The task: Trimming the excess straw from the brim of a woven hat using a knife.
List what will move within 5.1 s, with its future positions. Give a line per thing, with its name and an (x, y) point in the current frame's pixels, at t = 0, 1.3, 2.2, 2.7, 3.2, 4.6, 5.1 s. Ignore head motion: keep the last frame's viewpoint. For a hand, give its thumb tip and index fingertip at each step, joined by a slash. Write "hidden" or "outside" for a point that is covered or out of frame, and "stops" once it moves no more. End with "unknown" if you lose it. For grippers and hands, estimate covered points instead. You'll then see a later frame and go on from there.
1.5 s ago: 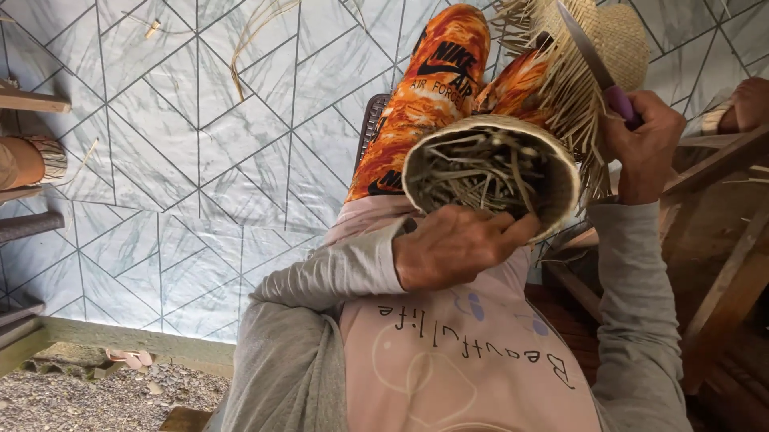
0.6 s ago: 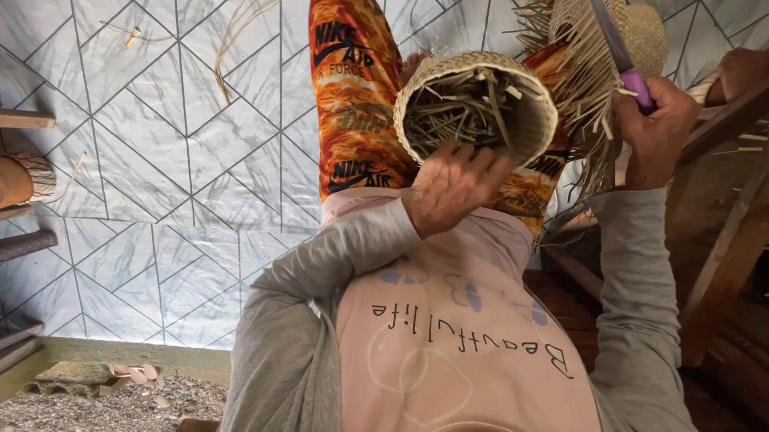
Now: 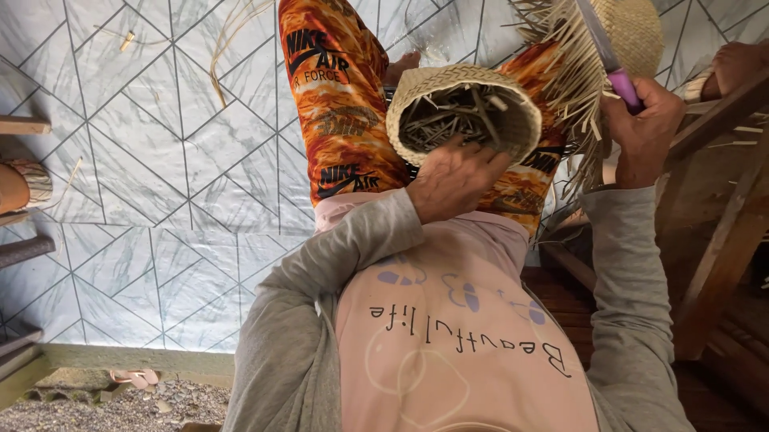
knife with purple handle: (608, 54) (573, 118) (584, 111) (569, 111) (560, 106) (757, 108) (611, 79)
woven straw hat: (604, 42) (605, 66) (611, 66) (615, 71) (610, 73) (694, 122) (614, 48)
round woven basket of straw scraps: (464, 116) (468, 100) (468, 100) (468, 100) (468, 100) (518, 132) (516, 191)
left hand: (487, 166)/(507, 147) (561, 157)/(542, 152) (538, 132)/(533, 158) (553, 130)/(535, 153) (538, 136)/(530, 148) (498, 220)/(513, 212) (465, 250)/(472, 255)
right hand: (606, 98)/(612, 105) (572, 160)/(581, 147) (565, 167)/(582, 149) (559, 171)/(586, 133) (554, 162)/(575, 125) (721, 140)/(722, 156) (605, 110)/(612, 113)

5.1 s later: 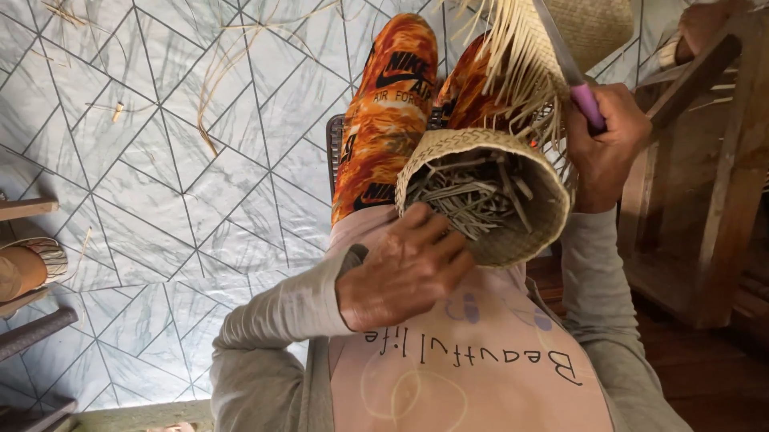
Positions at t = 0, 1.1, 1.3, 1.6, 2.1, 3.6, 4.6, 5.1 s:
knife with purple handle: (570, 67) (550, 82) (543, 72) (526, 65) (553, 39) (493, 75) (470, 78) (470, 75)
woven straw hat: (567, 36) (545, 63) (549, 52) (538, 31) (529, 27) (506, 26) (500, 32) (496, 30)
round woven basket of straw scraps: (483, 196) (457, 190) stops
left hand: (444, 259)/(450, 263) (486, 180)/(466, 173) (481, 55)/(477, 58) (533, 97)/(538, 89) (510, 92)/(509, 97) (493, 93)/(493, 119) (468, 88)/(480, 97) (468, 86)/(478, 109)
right hand: (569, 98)/(576, 101) (543, 107)/(549, 100) (540, 97)/(548, 97) (540, 100)/(541, 93) (547, 87)/(551, 76) (531, 111)/(518, 78) (507, 110)/(493, 74) (508, 113)/(494, 77)

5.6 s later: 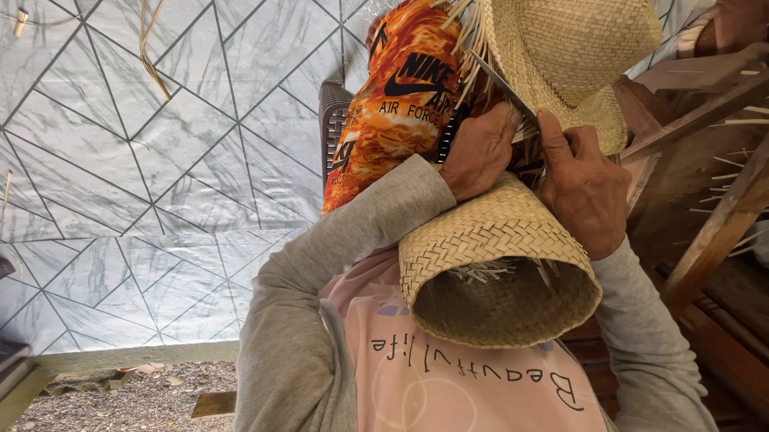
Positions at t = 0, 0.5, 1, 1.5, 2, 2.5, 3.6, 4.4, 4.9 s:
knife with purple handle: (514, 98) (508, 90) (510, 91) (496, 87) (526, 108) (515, 104) (513, 113) (518, 111) (492, 100)
woven straw hat: (567, 54) (565, 51) (565, 56) (573, 51) (570, 56) (570, 62) (568, 54) (589, 41) (598, 49)
left hand: (515, 116)/(515, 130) (512, 115)/(512, 132) (515, 117)/(514, 123) (513, 122)/(520, 100) (519, 129)/(514, 147) (519, 131)/(511, 142) (525, 128)/(515, 148) (535, 126)/(524, 141) (566, 123)/(559, 133)
right hand: (555, 151)/(541, 106) (547, 136)/(540, 99) (551, 145)/(539, 103) (536, 128)/(523, 97) (557, 149)/(558, 116) (552, 147)/(547, 116) (557, 149)/(544, 127) (557, 151)/(543, 125) (537, 144)/(533, 136)

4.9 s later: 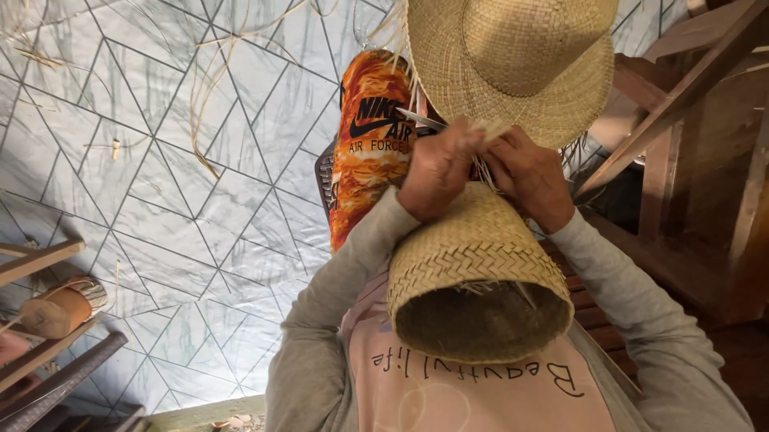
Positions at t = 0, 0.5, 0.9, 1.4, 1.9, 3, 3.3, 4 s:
knife with purple handle: (435, 125) (472, 127) (492, 115) (489, 104) (476, 80) (460, 122) (449, 130) (466, 130)
woven straw hat: (514, 58) (514, 64) (506, 73) (514, 72) (504, 66) (497, 71) stops
left hand: (477, 134)/(482, 144) (481, 257)/(470, 267) (420, 189)/(444, 179) (509, 125)/(486, 165) (496, 157)/(497, 156) (472, 137)/(471, 161) (484, 145)/(473, 169) (469, 150)/(465, 167)
right hand: (488, 153)/(482, 146) (499, 152)/(501, 144) (521, 143)/(530, 148) (523, 141)/(524, 142) (501, 121)/(494, 114) (502, 149)/(487, 127) (494, 148)/(477, 133) (513, 154)/(504, 129)

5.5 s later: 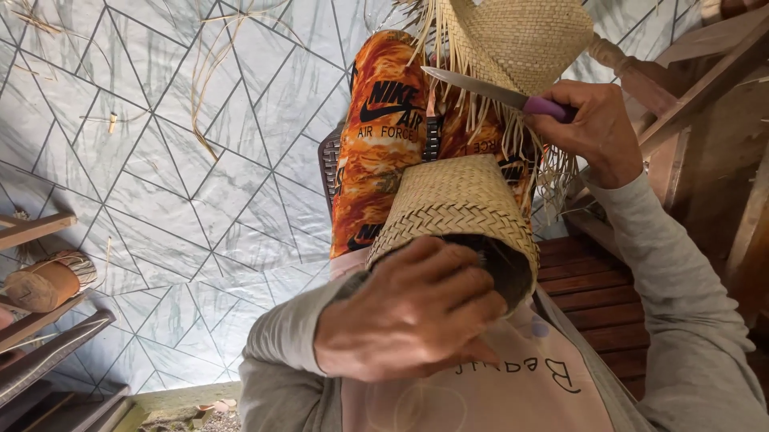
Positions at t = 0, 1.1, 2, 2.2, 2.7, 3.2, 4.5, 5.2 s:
knife with purple handle: (500, 94) (485, 75) (470, 101) (463, 103) (456, 100) (487, 107) (464, 112) (474, 113)
left hand: (504, 351)/(496, 302) (486, 111)/(498, 127) (475, 109)/(473, 140) (476, 112)/(471, 144) (475, 117)/(475, 146) (465, 112)/(473, 141) (467, 114)/(465, 143) (390, 155)/(426, 182)
right hand: (528, 121)/(528, 116) (521, 106)/(518, 89) (515, 129)/(503, 109) (512, 125)/(498, 109) (502, 120)/(488, 106) (527, 133)/(515, 109) (511, 137)/(498, 121) (502, 141)/(502, 127)

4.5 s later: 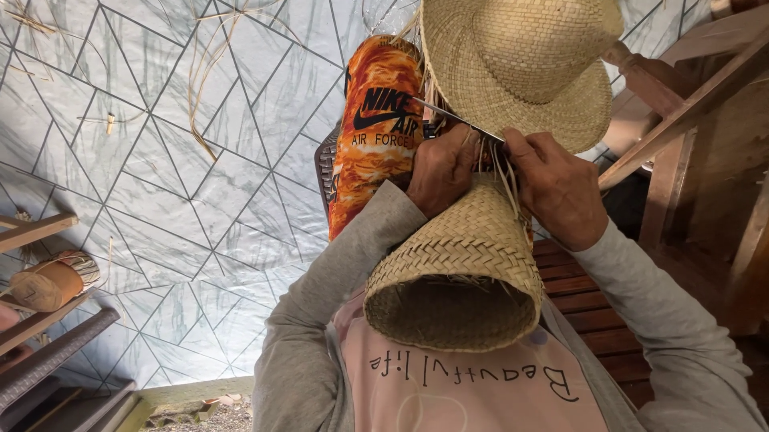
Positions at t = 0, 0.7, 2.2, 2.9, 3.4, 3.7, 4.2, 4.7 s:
knife with purple handle: (469, 124) (479, 124) (500, 107) (481, 105) (468, 103) (493, 113) (473, 115) (490, 117)
left hand: (472, 129)/(470, 158) (392, 185)/(430, 213) (499, 123)/(506, 145) (489, 120)/(491, 143) (498, 129)/(498, 143) (481, 129)/(483, 149) (490, 141)/(491, 138) (471, 128)/(478, 149)
right hand: (518, 151)/(504, 134) (508, 154)/(508, 139) (536, 146)/(532, 116) (524, 147)/(511, 117) (516, 139)/(501, 111) (539, 159)/(531, 121) (525, 156)/(512, 118) (533, 150)/(521, 122)

